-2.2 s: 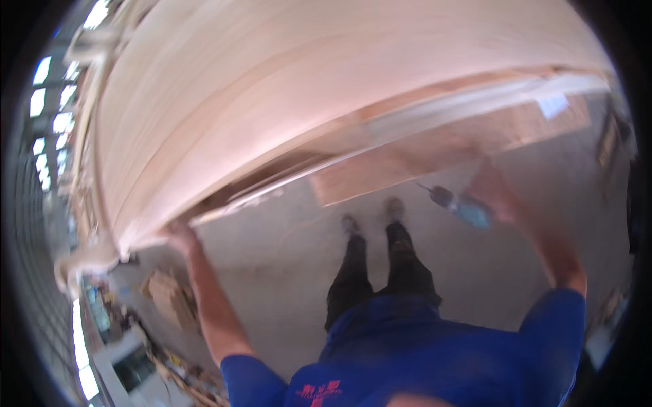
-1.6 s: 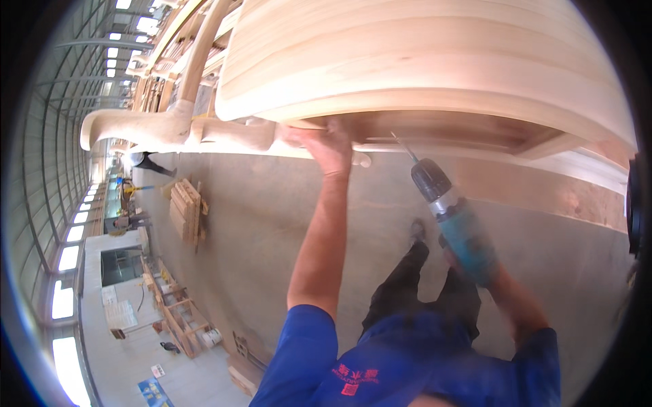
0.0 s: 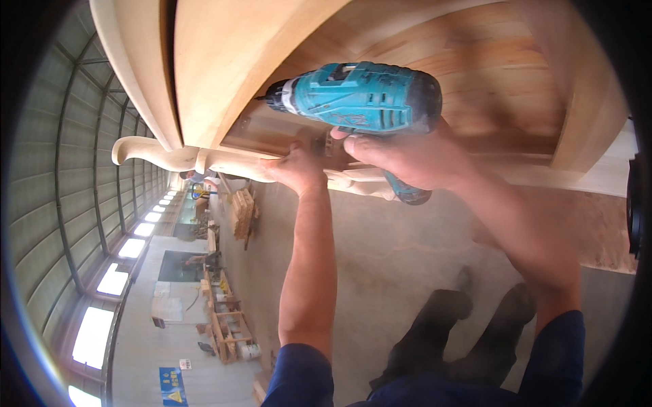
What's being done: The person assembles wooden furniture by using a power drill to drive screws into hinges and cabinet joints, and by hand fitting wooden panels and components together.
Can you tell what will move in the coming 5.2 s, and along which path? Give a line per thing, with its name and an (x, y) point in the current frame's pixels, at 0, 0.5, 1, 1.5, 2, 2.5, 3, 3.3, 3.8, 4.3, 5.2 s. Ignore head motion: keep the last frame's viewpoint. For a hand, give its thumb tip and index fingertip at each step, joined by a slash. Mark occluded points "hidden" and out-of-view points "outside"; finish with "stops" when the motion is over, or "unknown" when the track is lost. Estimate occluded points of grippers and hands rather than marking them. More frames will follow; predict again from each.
teal cordless drill: (362, 102) (374, 143) (388, 163) (405, 172) (398, 179) (405, 203) (408, 231) (387, 229) (360, 230) (343, 224) (430, 263)
wooden cabinet door frame: (267, 36) (302, 52) (280, 49) (320, 47) (327, 58) (330, 62) (319, 65) (242, 57) (137, 51) (111, 69) (399, 99)
left hand: (296, 143)/(277, 144) (303, 163)/(280, 165) (305, 176)/(282, 174) (310, 184)/(285, 180) (313, 189)/(290, 184) (318, 201)/(294, 197) (324, 219)/(305, 214) (312, 218)/(293, 213) (323, 215)/(309, 215) (318, 208)/(297, 204) (366, 212)/(341, 215)
right hand: (351, 143)/(347, 133) (365, 182)/(357, 168) (377, 204)/(370, 186) (390, 216)/(383, 195) (384, 221)/(378, 204) (390, 241)/(380, 221) (395, 264)/(388, 246) (387, 266)/(375, 250) (368, 279)/(360, 267) (350, 261)/(350, 257) (397, 246)/(399, 242)

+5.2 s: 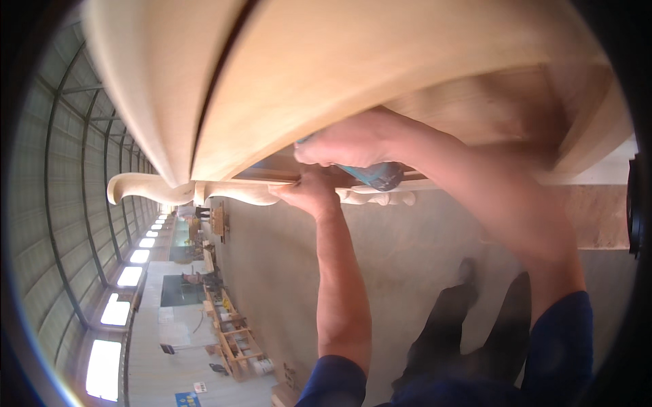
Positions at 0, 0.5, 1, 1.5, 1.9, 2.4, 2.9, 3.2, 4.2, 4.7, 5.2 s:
teal cordless drill: (369, 174) (380, 171) (362, 165) (445, 153) (507, 219) (494, 254) (499, 324) hidden hidden hidden hidden
wooden cabinet door frame: (351, 66) (397, 120) (376, 107) (417, 105) (409, 108) (215, 126) stops
left hand: (302, 154)/(280, 167) (324, 168)/(299, 166) (320, 167)/(295, 165) (336, 159)/(305, 163) (369, 165)/(352, 169) (363, 170)/(365, 166) (139, 5)/outside unknown
right hand: (309, 153)/(318, 153) (332, 153)/(339, 155) (322, 149)/(330, 153) (436, 193)/(426, 177) (496, 264)/(492, 236) (466, 285)/(472, 257) (448, 341)/(467, 315) (601, 323)/(616, 288) (616, 289)/(623, 246) (617, 283)/(624, 240) (608, 247)/(604, 147)

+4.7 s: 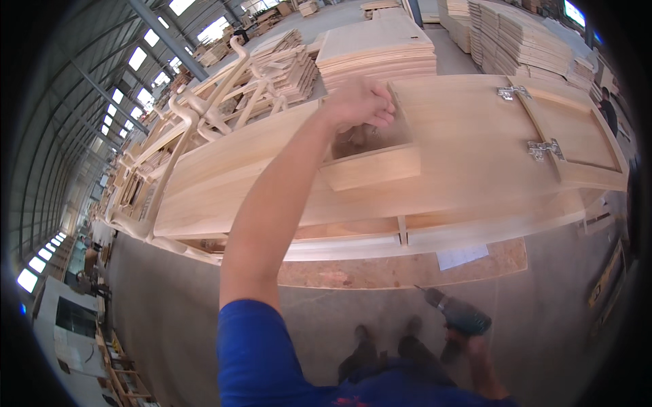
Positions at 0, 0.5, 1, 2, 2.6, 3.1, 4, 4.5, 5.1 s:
teal cordless drill: (461, 315) (441, 302) (432, 314) (435, 295) (300, 305) (250, 287) (227, 251) (223, 246) (225, 246)
wooden cabinet door frame: (202, 239) (202, 239) (202, 239) (202, 239) (202, 239) (202, 239) (225, 208) (238, 225) (236, 230)
small metal screw: hidden hidden hidden (323, 269) (240, 290) (217, 282) (200, 245) (200, 242) hidden
left hand: (386, 105)/(389, 106) (296, 154)/(297, 145) (375, 121)/(374, 119) (315, 269)/(318, 263) (235, 291)/(239, 289) (212, 281)/(217, 281) (207, 250)/(196, 246) (209, 245)/(206, 241) (208, 247)/(205, 243)
right hand: (450, 334)/(451, 321) (423, 326)/(423, 308) (416, 335)/(415, 319) (414, 322)/(410, 305) (293, 325)/(292, 312) (247, 301)/(243, 290) (224, 262)/(225, 256) (217, 255)/(218, 255) (217, 254)/(218, 254)

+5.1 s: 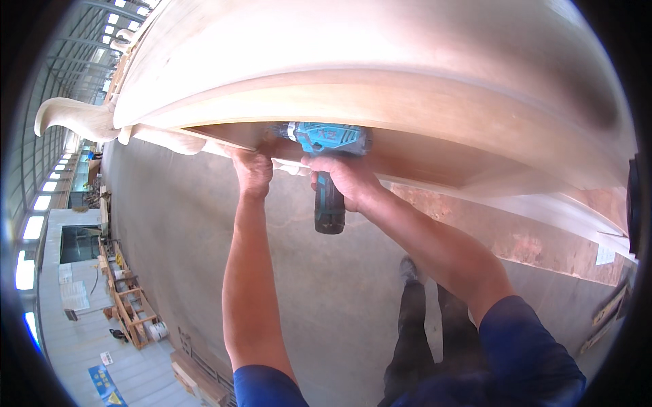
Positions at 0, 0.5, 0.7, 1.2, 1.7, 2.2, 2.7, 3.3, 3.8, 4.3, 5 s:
teal cordless drill: (328, 140) (323, 140) (321, 139) (322, 141) (321, 141) (318, 136) (468, 255) (492, 297) (486, 292) (484, 305) (511, 342)
wooden cabinet door frame: (351, 104) (348, 104) (345, 105) (345, 108) (347, 109) (349, 98) (364, 42) outside outside (372, 31) (373, 79)
left hand: (267, 139)/(259, 129) (268, 142)/(262, 134) (268, 144)/(260, 132) (268, 149)/(259, 136) (267, 149)/(260, 138) (269, 141)/(266, 136) (317, 153)/(287, 150) (359, 130)/(316, 156) (364, 142)/(317, 158) (356, 140)/(318, 156) (507, 178)/(499, 141)
right hand: (307, 160)/(305, 158) (302, 155)/(310, 159) (302, 157)/(307, 160) (304, 162)/(309, 162) (301, 161)/(306, 162) (302, 161)/(300, 161) (458, 283)/(453, 267) (486, 324)/(484, 307) (481, 318)/(478, 303) (479, 330)/(476, 318) (501, 361)/(500, 353)

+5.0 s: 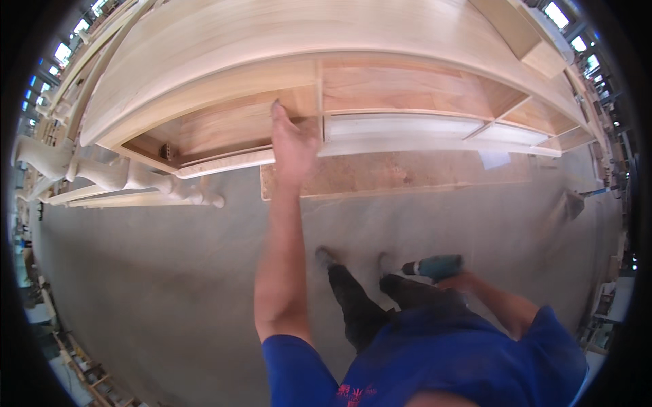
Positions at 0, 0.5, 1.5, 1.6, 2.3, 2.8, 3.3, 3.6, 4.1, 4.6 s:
teal cordless drill: (438, 268) (471, 271) (441, 265) (444, 265) hidden hidden (358, 194) (222, 135) (177, 113) (176, 113)
wooden cabinet door frame: (209, 92) (198, 94) (212, 83) (216, 70) (210, 56) (207, 51) (192, 198) (164, 242) stops
left hand: (311, 117)/(297, 98) (303, 110)/(286, 99) (328, 93)/(277, 84) (330, 96)/(279, 86) (334, 101)/(295, 89) (337, 118)/(302, 104) (302, 264)/(275, 249) (270, 290)/(252, 277) (281, 296)/(261, 287) (284, 297)/(265, 287)
right hand: (439, 287)/(434, 281) (469, 288)/(465, 283) (440, 281)/(433, 271) (446, 282)/(439, 275) unknown

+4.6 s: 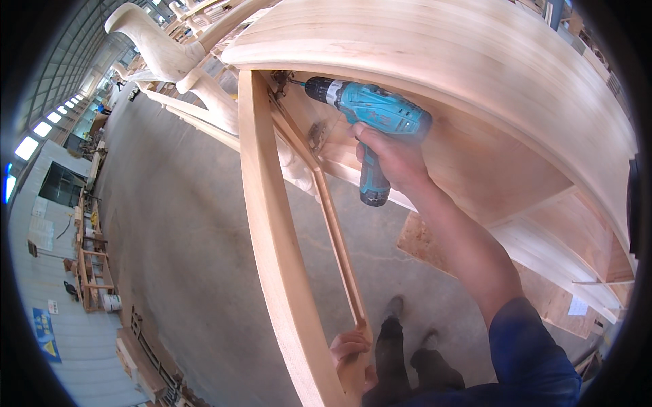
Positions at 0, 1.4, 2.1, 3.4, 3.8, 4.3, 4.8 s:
teal cordless drill: (377, 110) (378, 104) (379, 104) (379, 155) stops
wooden cabinet door frame: (275, 234) (276, 235) (279, 235) (253, 239) stops
right hand: (357, 128)/(355, 130) (357, 123)/(354, 120) (358, 125)/(360, 127) (371, 164)/(366, 164) (373, 159)/(365, 163) stops

